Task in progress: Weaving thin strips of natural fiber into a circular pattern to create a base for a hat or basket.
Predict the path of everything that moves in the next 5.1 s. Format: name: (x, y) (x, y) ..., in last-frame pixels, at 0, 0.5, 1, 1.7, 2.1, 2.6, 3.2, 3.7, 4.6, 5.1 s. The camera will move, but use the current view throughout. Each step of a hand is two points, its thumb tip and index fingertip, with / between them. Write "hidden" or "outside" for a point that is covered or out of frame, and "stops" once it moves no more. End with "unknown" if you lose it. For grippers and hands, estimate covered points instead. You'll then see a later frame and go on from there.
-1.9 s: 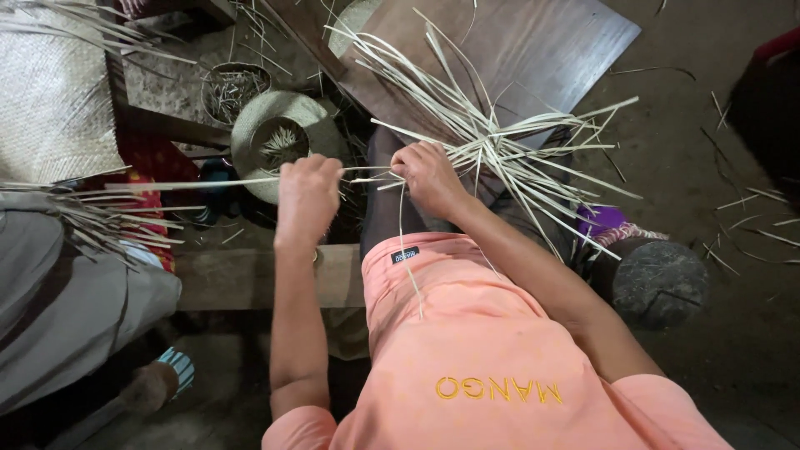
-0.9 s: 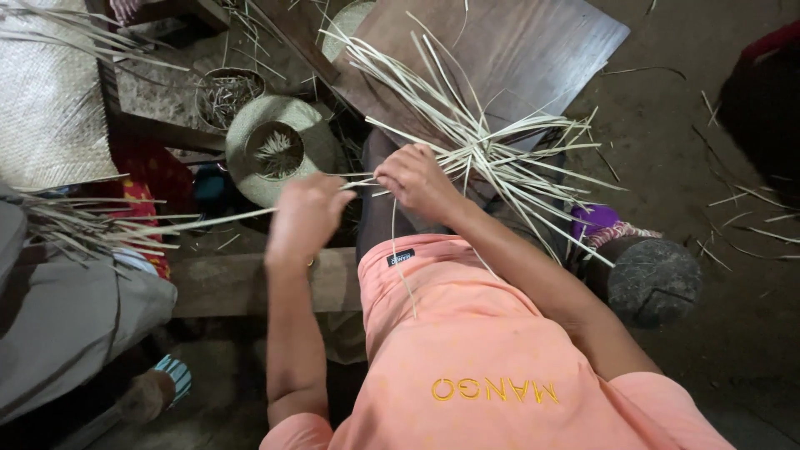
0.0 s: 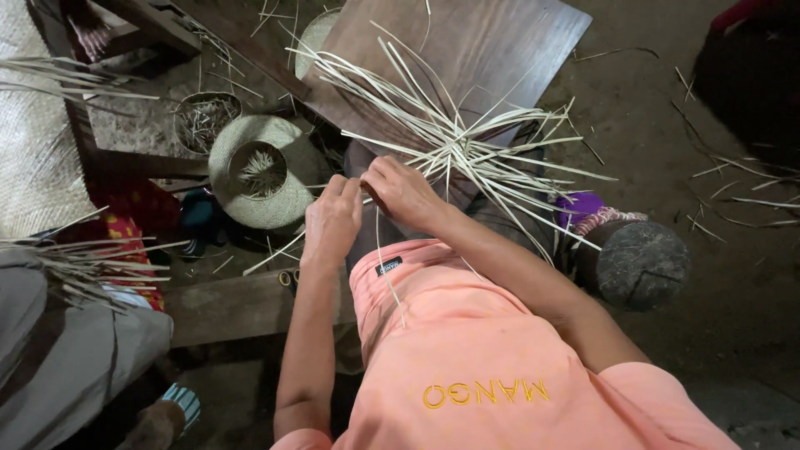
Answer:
long thin fiber strip: (331, 212) (342, 200) (352, 199) (365, 192) (373, 188) (387, 182) (457, 181) hidden hidden hidden
left hand: (358, 192)/(357, 190) (354, 189)/(351, 186) (363, 186)/(359, 185) (368, 185)/(364, 185) (373, 184)/(369, 185) (379, 178)/(379, 170) (448, 195)/(461, 195) (453, 155)/(445, 158) (447, 156)/(451, 157) (454, 159)/(450, 156)
right hand: (363, 186)/(374, 187) (364, 181)/(375, 181) (366, 180)/(378, 182) (371, 178)/(383, 181) (372, 175)/(380, 177) (384, 160)/(384, 164) (468, 162)/(447, 128) (468, 155)/(471, 142) (460, 145)/(463, 145) (515, 184)/(498, 189)

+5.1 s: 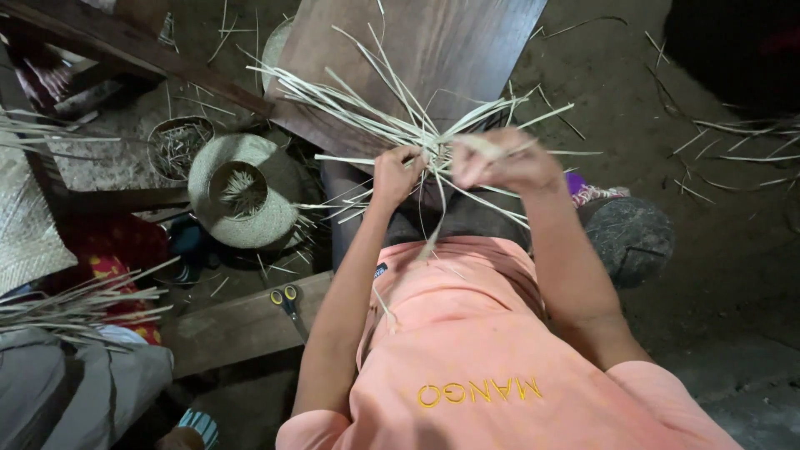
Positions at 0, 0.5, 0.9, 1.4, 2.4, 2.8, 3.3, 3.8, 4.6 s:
left hand: (427, 156)/(423, 153) (416, 159)/(415, 154) (413, 162)/(413, 155) (418, 156)/(415, 160) (420, 145)/(420, 145) (423, 156)/(421, 157) (425, 152)/(425, 156) (428, 157)/(430, 156) (426, 135)/(424, 138)
right hand: (481, 179)/(464, 186) (427, 147)/(417, 140) (427, 151)/(423, 150) (423, 149)/(422, 142) (437, 160)/(433, 151) (426, 148)/(421, 135) (438, 151)/(433, 160) (429, 142)/(430, 132) (455, 188)/(448, 188)

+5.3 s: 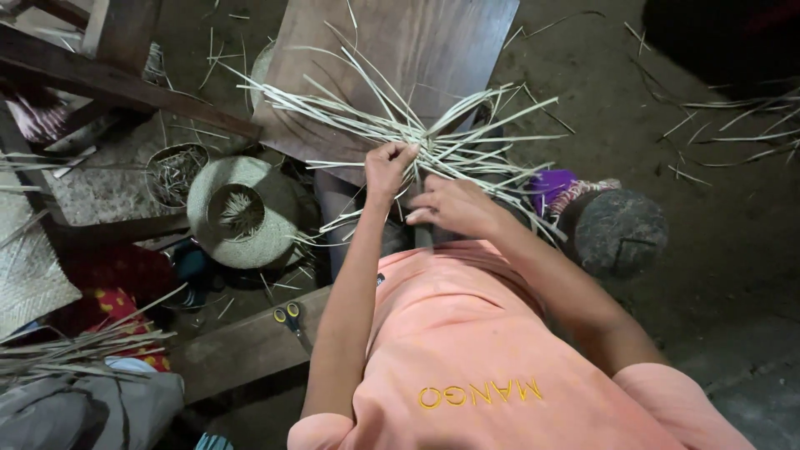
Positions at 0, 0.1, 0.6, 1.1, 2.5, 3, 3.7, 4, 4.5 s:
left hand: (416, 147)/(413, 149) (412, 147)/(410, 150) (416, 154)/(414, 153) (417, 153)/(411, 144) (351, 183)/(362, 177) (287, 191)/(287, 181) (413, 159)/(410, 153) (413, 156)/(409, 153) (413, 156)/(412, 160)
right hand: (410, 218)/(413, 210) (429, 201)/(448, 201) (432, 164)/(438, 161) (428, 161)/(436, 152) (438, 144)/(444, 144) (432, 145)/(436, 144) (433, 145)/(439, 142) (443, 141)/(446, 138) (436, 145)/(441, 141)

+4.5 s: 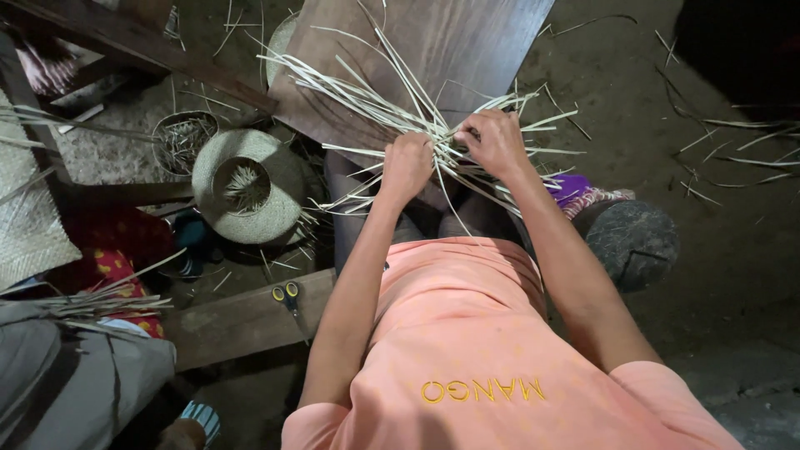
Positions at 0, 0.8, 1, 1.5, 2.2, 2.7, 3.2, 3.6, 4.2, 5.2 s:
right hand: (456, 136)/(461, 133) (446, 140)/(446, 130) (440, 152)/(436, 143) (440, 140)/(433, 143) (447, 153)/(436, 151) (440, 139)/(443, 138) (451, 162)/(450, 162) (433, 196)/(447, 182) (451, 161)/(444, 156) (440, 152)/(443, 142)

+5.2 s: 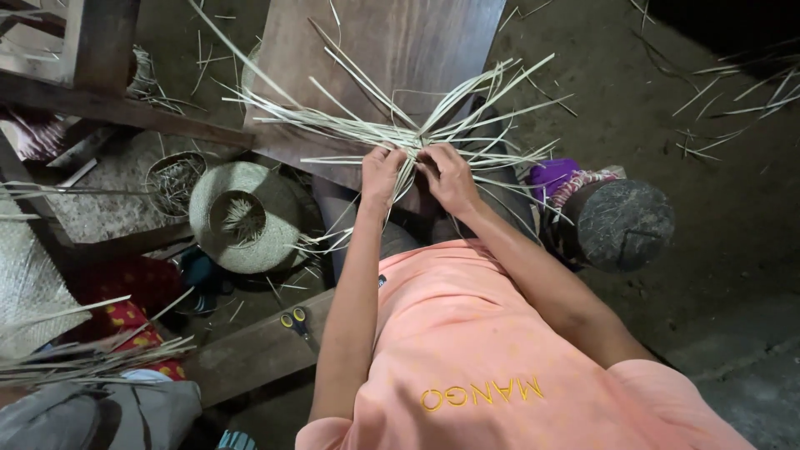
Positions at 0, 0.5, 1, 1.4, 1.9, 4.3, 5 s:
left hand: (405, 147)/(402, 152) (400, 144)/(395, 144) (385, 145)/(346, 133) (398, 155)/(395, 154) (407, 153)/(405, 154) (403, 153)/(402, 159) (392, 161)/(392, 163)
right hand: (417, 164)/(418, 154) (420, 162)/(420, 156) (419, 164)/(419, 157) (418, 164)/(417, 157) (419, 163)/(417, 155) (359, 172)/(356, 171) (417, 165)/(406, 152)

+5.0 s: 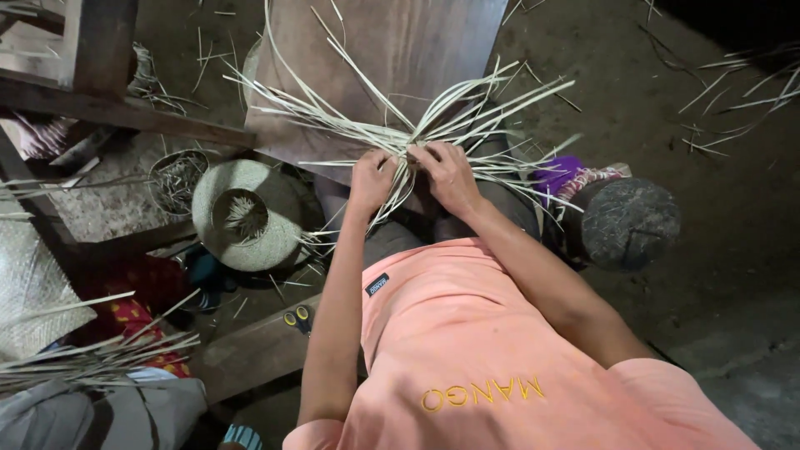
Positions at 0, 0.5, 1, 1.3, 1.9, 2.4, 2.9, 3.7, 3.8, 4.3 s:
left hand: (396, 159)/(396, 161) (395, 159)/(394, 165) (395, 168)/(401, 169) (402, 164)/(406, 163) stops
right hand: (421, 163)/(410, 150) (420, 142)/(411, 134) (400, 167)/(403, 163) (413, 170)/(416, 167) (419, 171)/(421, 167) (422, 173)/(417, 167) (431, 172)/(433, 177) (406, 154)/(409, 151) (411, 155)/(413, 142) (417, 162)/(414, 163)

